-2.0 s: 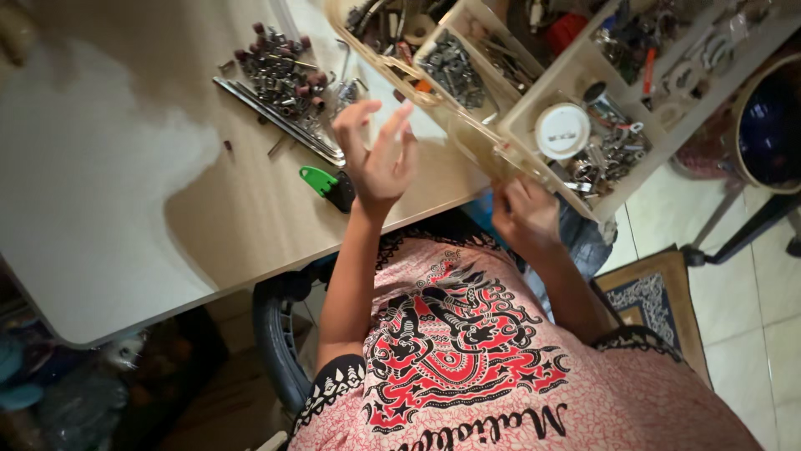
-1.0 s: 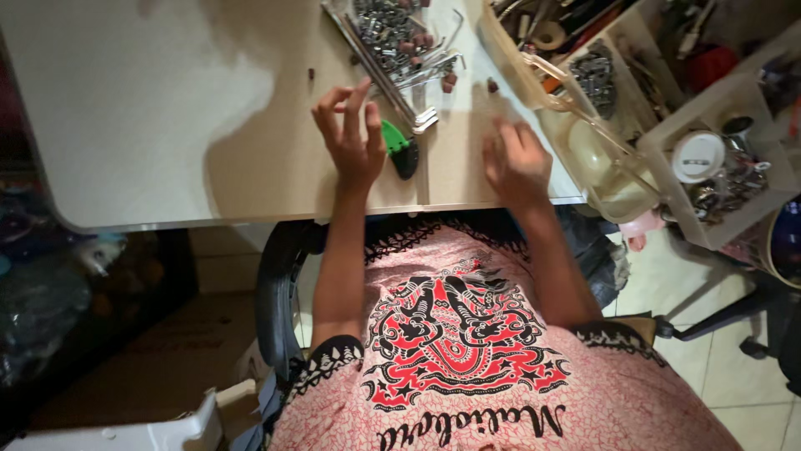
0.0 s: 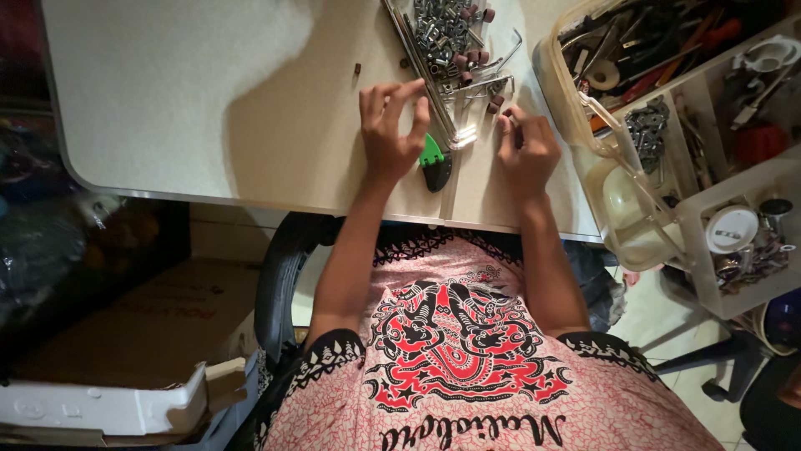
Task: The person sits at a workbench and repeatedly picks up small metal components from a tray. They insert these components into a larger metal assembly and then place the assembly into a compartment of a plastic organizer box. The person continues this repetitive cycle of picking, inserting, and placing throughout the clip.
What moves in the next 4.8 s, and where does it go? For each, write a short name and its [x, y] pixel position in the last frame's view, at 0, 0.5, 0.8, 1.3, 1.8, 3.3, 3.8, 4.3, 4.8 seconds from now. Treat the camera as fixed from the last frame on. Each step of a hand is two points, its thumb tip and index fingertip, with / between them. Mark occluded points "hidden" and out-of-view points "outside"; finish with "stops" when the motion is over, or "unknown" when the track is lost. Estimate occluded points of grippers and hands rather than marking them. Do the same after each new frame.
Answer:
small metal screw: hidden hidden hidden hidden [524, 87] [669, 98] hidden hidden hidden
left hand: [422, 101]/[420, 81] [429, 36]/[449, 10] [440, 40]/[465, 24] [453, 45]/[455, 41] [518, 93]/[533, 78] [632, 118]/[684, 105] [611, 127]/[659, 112] [630, 146]/[658, 141] [631, 138]/[681, 125]
right hand: [502, 118]/[513, 108] [509, 124]/[519, 103] [509, 132]/[519, 110] [515, 123]/[526, 101] [521, 121]/[531, 100] [521, 165]/[526, 159] [509, 154]/[521, 154] [507, 143]/[542, 117] [511, 141]/[560, 112]

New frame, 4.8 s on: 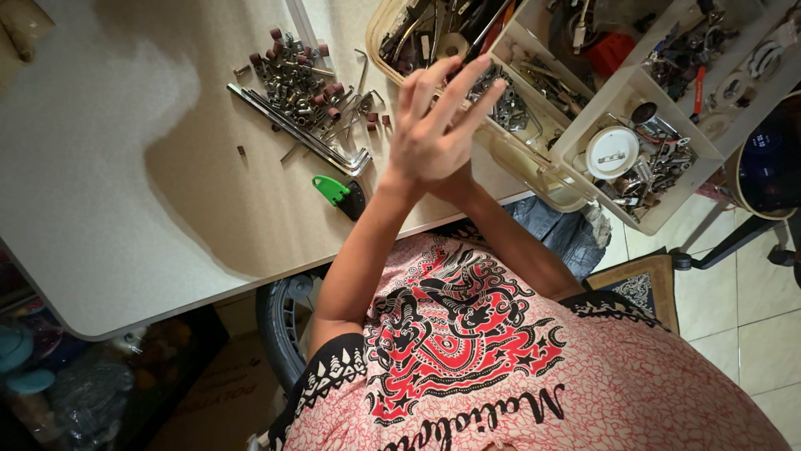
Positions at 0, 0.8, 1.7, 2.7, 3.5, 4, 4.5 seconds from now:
left hand: [468, 111]/[498, 82] [456, 109]/[475, 89] [461, 121]/[486, 67] [416, 162]/[416, 133] [290, 207]/[284, 195] [341, 131]/[340, 120] [358, 121]/[357, 113]
right hand: [403, 146]/[425, 102] [400, 155]/[424, 108] [409, 144]/[418, 106] [396, 150]/[389, 134] [393, 132]/[381, 120] [388, 136]/[366, 115] [390, 135]/[372, 116]

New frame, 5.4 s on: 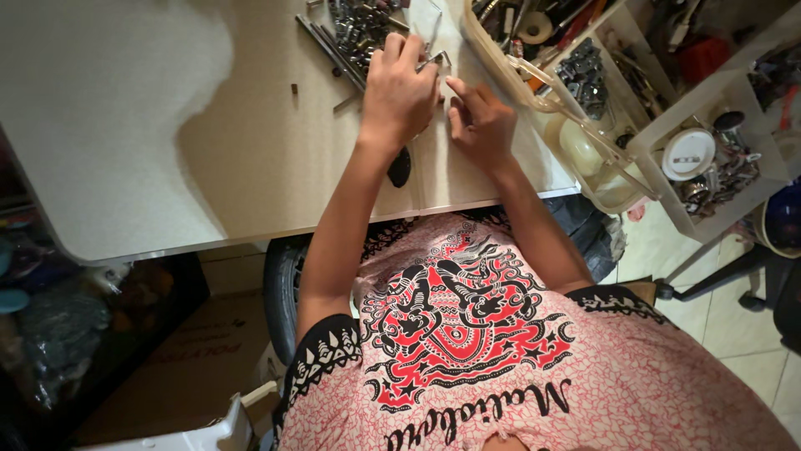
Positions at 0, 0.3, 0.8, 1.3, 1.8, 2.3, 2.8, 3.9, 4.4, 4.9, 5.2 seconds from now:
small metal screw: hidden hidden hidden hidden hidden [473, 133] [461, 139] [456, 146] [573, 139] [571, 124] [572, 122]
left hand: [437, 83]/[431, 77] [434, 80]/[428, 79] [441, 90]/[432, 79] [451, 72]/[449, 67] [481, 117]/[491, 101] [466, 140]/[480, 123] [461, 153]/[455, 142] [446, 151]/[448, 146] [563, 140]/[569, 127] [562, 128]/[570, 114] [560, 123]/[571, 111]
right hand: [453, 105]/[449, 79] [456, 106]/[451, 79] [463, 102]/[457, 80] [470, 107]/[477, 70] [465, 120]/[472, 103] [476, 127]/[484, 103] [464, 134]/[458, 138] [469, 128]/[460, 137] [449, 128]/[453, 111] [446, 132]/[454, 100] [446, 130]/[442, 103]

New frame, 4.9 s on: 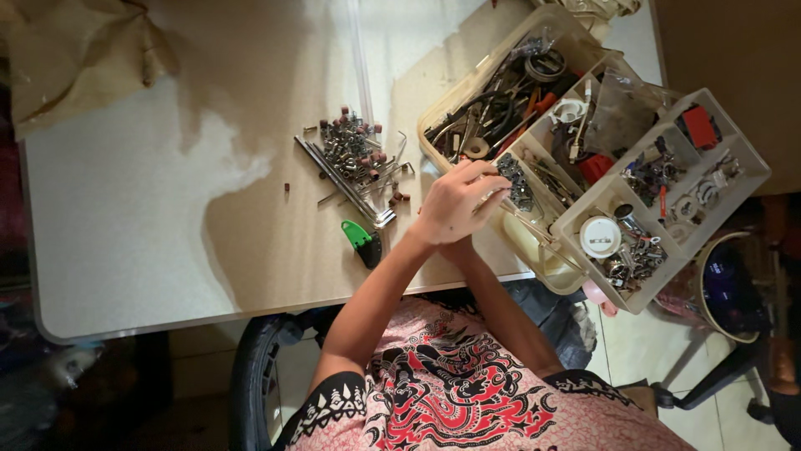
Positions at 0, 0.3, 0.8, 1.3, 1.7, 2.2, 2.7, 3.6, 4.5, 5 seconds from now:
left hand: [503, 194]/[506, 184] [501, 192]/[506, 182] [498, 183]/[502, 176] [496, 184]/[499, 177] [492, 184]/[497, 174] [486, 198]/[504, 185] [355, 211]/[349, 198] [289, 195]/[296, 211] [285, 127]/[294, 110] [306, 127]/[307, 109]
right hand: [423, 215]/[428, 191] [423, 213]/[419, 194] [428, 213]/[431, 192] [423, 219]/[423, 201] [417, 217]/[425, 191] [462, 198]/[475, 184] [410, 211]/[407, 210] [411, 205]/[427, 175] [412, 204]/[425, 176] [421, 204]/[430, 177]

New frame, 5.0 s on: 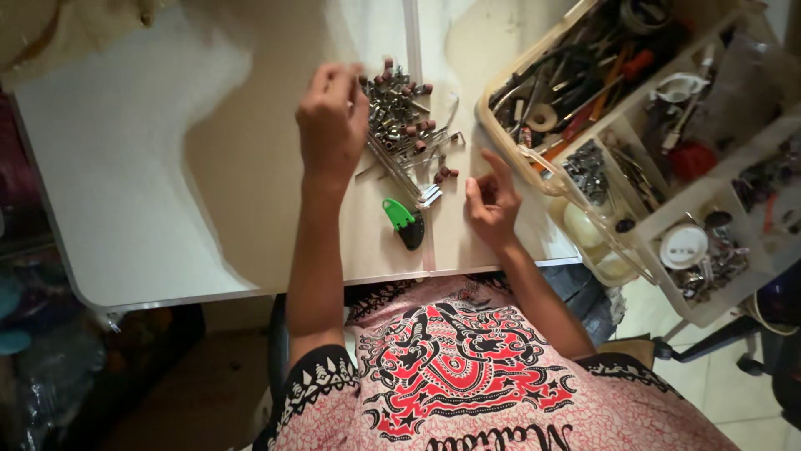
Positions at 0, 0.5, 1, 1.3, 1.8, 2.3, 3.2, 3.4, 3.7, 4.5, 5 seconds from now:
small metal screw: hidden [456, 160] [466, 177] [477, 179] [470, 182] [471, 187] [484, 179] [502, 177] [552, 180] [578, 169] [573, 162]
left hand: [356, 87]/[360, 66] [457, 171]/[453, 150] [463, 179]/[461, 147] [473, 185]/[478, 156] [460, 182]/[464, 153] [462, 187]/[465, 161] [477, 188]/[482, 171] [496, 187]/[502, 174] [538, 186]/[545, 169] [571, 175]/[573, 162] [569, 168]/[567, 154]
right hand: [471, 181]/[486, 152] [483, 183]/[494, 157] [483, 184]/[490, 158] [486, 185]/[475, 168] [485, 187]/[472, 181] [477, 188]/[473, 185] [491, 182]/[497, 160] [492, 182]/[497, 161] [499, 173]/[490, 158] [467, 176]/[478, 145] [457, 185]/[476, 149]

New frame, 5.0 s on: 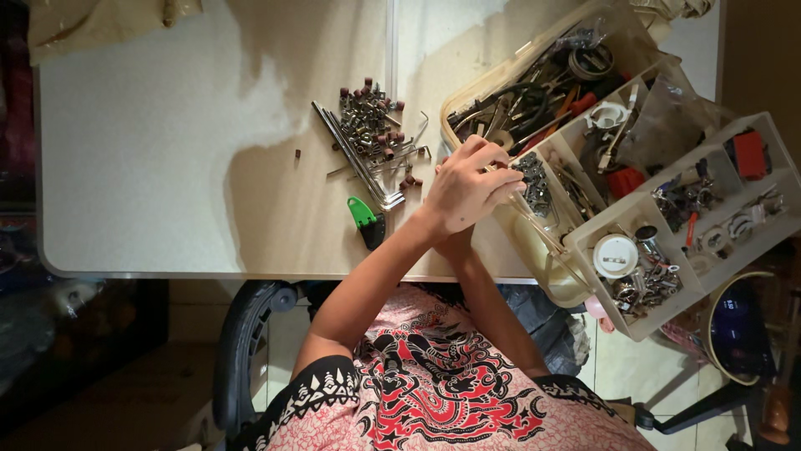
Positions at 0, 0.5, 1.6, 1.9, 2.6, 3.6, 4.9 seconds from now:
left hand: [520, 189]/[518, 176] [515, 185]/[517, 169] [339, 143]/[336, 125] [342, 114]/[343, 97] [354, 86]/[355, 67] [486, 173]/[489, 164] [488, 195]/[508, 179]
right hand: [424, 201]/[442, 169] [421, 202]/[441, 173] [399, 199]/[404, 170] [403, 203]/[405, 173] [411, 202]/[416, 175] [409, 197]/[424, 171] [410, 194]/[435, 168]

